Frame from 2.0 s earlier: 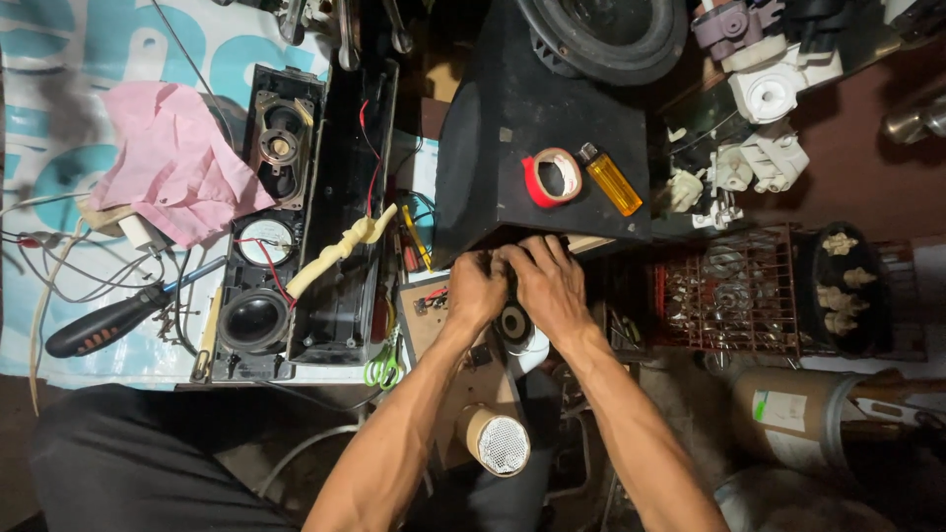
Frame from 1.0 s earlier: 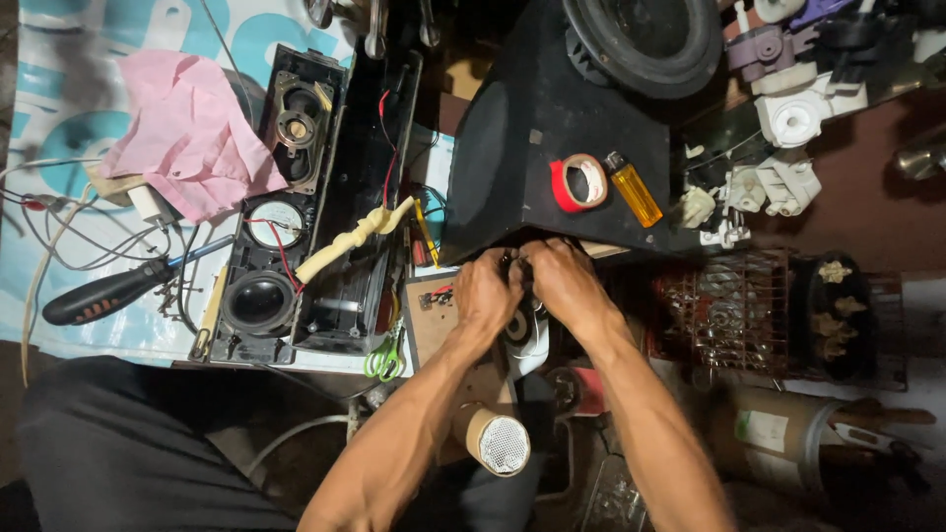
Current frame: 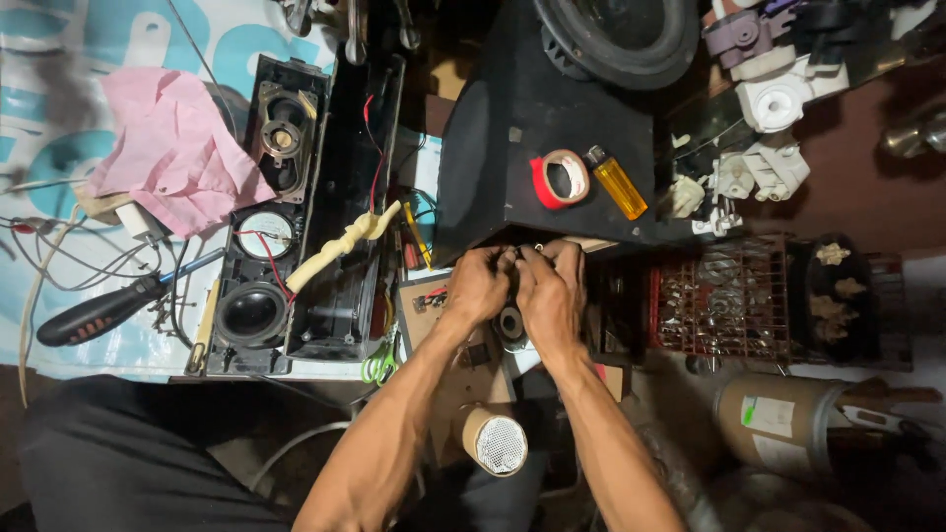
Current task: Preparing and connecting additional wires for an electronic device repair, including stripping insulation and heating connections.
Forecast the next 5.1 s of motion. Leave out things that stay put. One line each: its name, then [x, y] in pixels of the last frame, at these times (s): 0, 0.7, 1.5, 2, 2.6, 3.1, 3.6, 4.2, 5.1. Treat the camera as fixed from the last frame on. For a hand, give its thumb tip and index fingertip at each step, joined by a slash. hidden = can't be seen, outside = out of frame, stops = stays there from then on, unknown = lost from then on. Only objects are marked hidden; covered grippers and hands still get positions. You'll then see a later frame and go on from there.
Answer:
left hand: [511, 253]/[518, 256] [512, 253]/[512, 271] [512, 287]/[497, 264] [511, 279]/[495, 267] [486, 292]/[486, 283] [493, 298]/[484, 274] [496, 292]/[489, 264] [500, 290]/[489, 265] [503, 285]/[489, 266]
right hand: [520, 262]/[525, 252] [525, 264]/[523, 261] [515, 289]/[519, 264] [515, 281]/[516, 264] [540, 312]/[553, 301] [521, 277]/[526, 269] [515, 265]/[513, 254] stops

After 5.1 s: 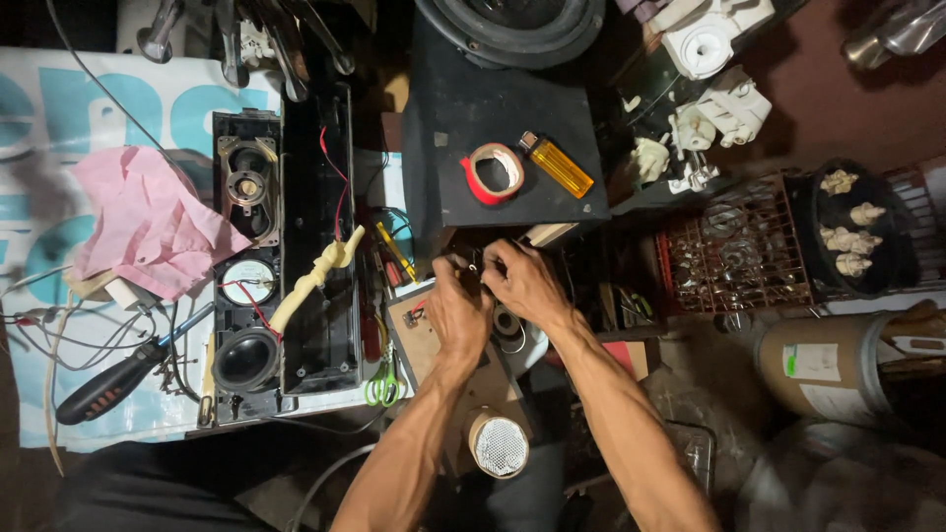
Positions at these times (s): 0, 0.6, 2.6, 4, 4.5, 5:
wooden speaker panel with cardboard tube: [467, 384] [472, 381] [334, 407] stops
left hand: [481, 285]/[461, 270] [424, 311]/[419, 304] [64, 389]/[54, 385] [15, 384]/[0, 383] [16, 386]/[0, 387] [24, 386]/[8, 387]
right hand: [485, 267]/[484, 257] [504, 312]/[512, 292] unknown

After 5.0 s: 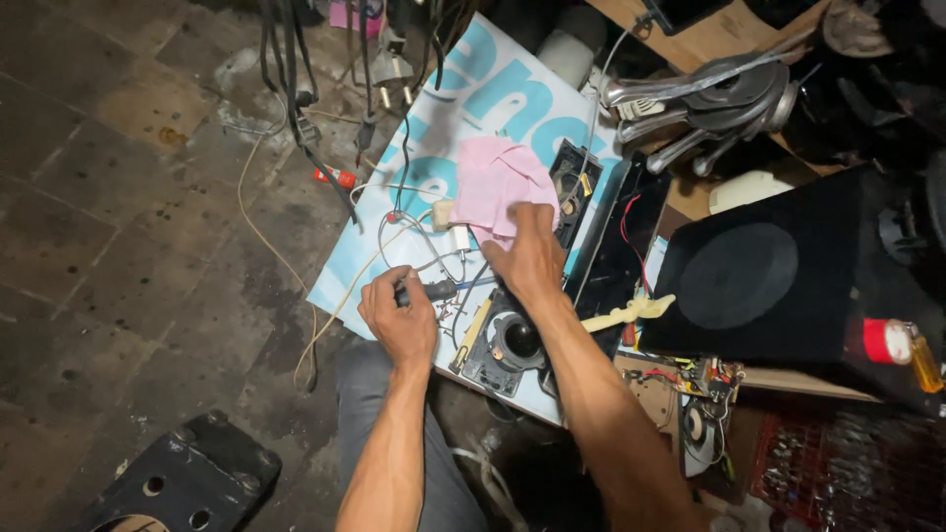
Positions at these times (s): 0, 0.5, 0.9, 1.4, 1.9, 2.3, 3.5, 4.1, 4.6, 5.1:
pink cloth: [503, 189] [594, 152] [423, 363] [408, 382] [437, 353] [428, 391] hidden hidden hidden hidden
beige power strip with white adapter: [446, 216] [446, 216] [446, 216] [446, 216] [446, 216] [446, 216] [446, 216] [472, 210] [469, 200] [471, 200]
black power plug with cord: hidden [497, 233] [497, 233] [497, 233] [497, 233] [497, 233] [497, 233] [495, 233] [481, 224] [478, 222]
left hand: [410, 276]/[410, 272] [413, 278]/[410, 273] [429, 335]/[429, 320] [412, 364]/[436, 335] [433, 361]/[437, 337] [420, 353]/[412, 384] [402, 317]/[412, 312] [460, 223]/[460, 200] [464, 202]/[465, 190] [466, 203]/[465, 188]
right hand: [488, 248]/[506, 220] [649, 158]/[634, 151] [457, 365]/[446, 347] [435, 419]/[434, 353] [437, 417]/[458, 346] [437, 405]/[439, 387] unknown

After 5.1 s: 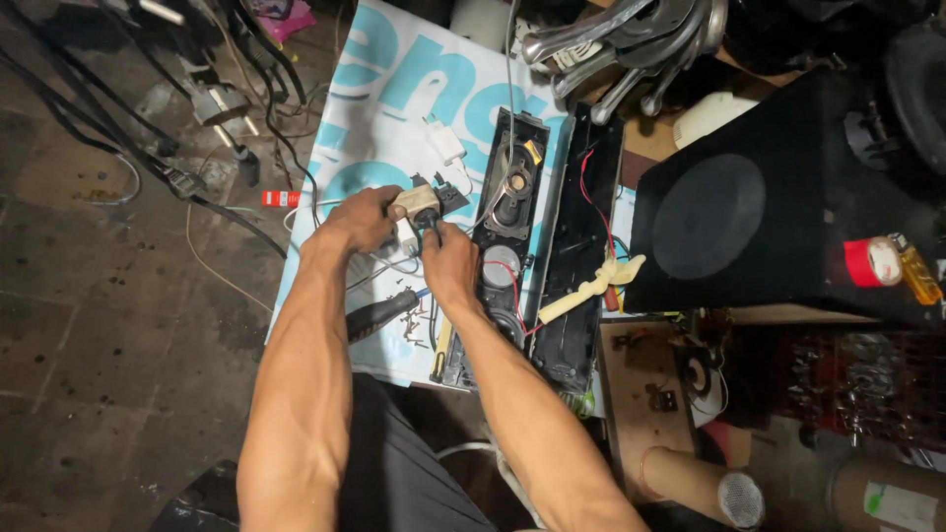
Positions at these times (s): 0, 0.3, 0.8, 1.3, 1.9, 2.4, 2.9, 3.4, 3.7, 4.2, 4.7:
beige power strip with white adapter: [414, 201] [415, 202] [417, 206] [419, 206] [419, 207] [421, 210] [421, 210] [423, 213] [421, 207] [390, 211] [390, 211]
black power plug with cord: [427, 222] [426, 226] [422, 226] [424, 224] [426, 225] [425, 229] [424, 232] [434, 235] [430, 244] stops
left hand: [405, 207]/[404, 190] [405, 212]/[405, 195] [402, 220]/[410, 218] [406, 218]/[395, 225] [403, 223]/[404, 220] [406, 225]/[403, 225] [402, 234]/[421, 217] [405, 231]/[419, 213] [397, 230]/[412, 227] unknown
right hand: [429, 230]/[436, 224] [426, 233]/[429, 226] [424, 237]/[430, 227] [427, 241]/[433, 225] [428, 235]/[428, 247] [429, 239]/[427, 245] [428, 244]/[427, 245] [432, 263]/[434, 256] [480, 505]/[455, 498] outside outside

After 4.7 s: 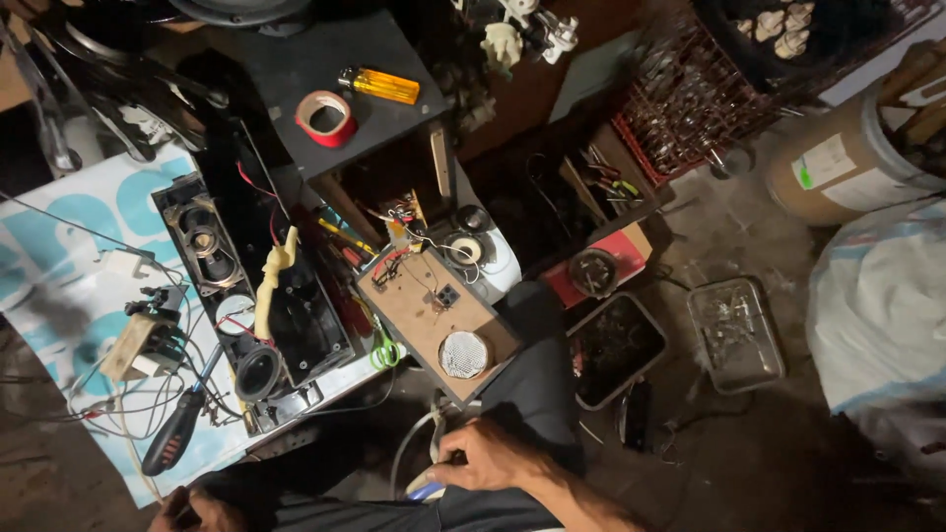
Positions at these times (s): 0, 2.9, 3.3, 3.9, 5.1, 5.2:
right hand: [431, 471]/[453, 471] [497, 288]/[470, 262] [487, 280]/[466, 259] [494, 273]/[467, 263] [460, 285]/[468, 226] [460, 285]/[469, 227]

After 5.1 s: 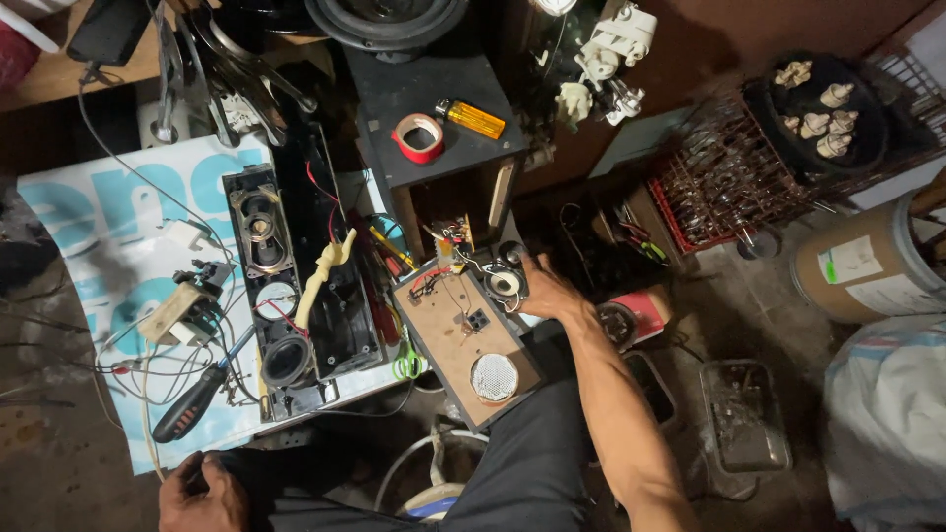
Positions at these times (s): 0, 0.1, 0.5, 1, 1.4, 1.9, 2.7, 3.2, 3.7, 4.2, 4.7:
small speaker driver with pale ring magnet: [504, 284] [504, 283] [505, 284] [504, 283] [506, 283] [505, 282] [504, 282] [505, 280] [511, 284] [518, 300] [518, 302]
right hand: [502, 309]/[517, 256] [502, 309]/[516, 257] [502, 311]/[518, 253] [502, 313]/[517, 251] [508, 308]/[524, 261] [509, 301]/[522, 261] [520, 264]/[525, 260] [521, 262]/[524, 262] [528, 268]/[519, 266] [527, 279]/[518, 275] [522, 278]/[518, 280]

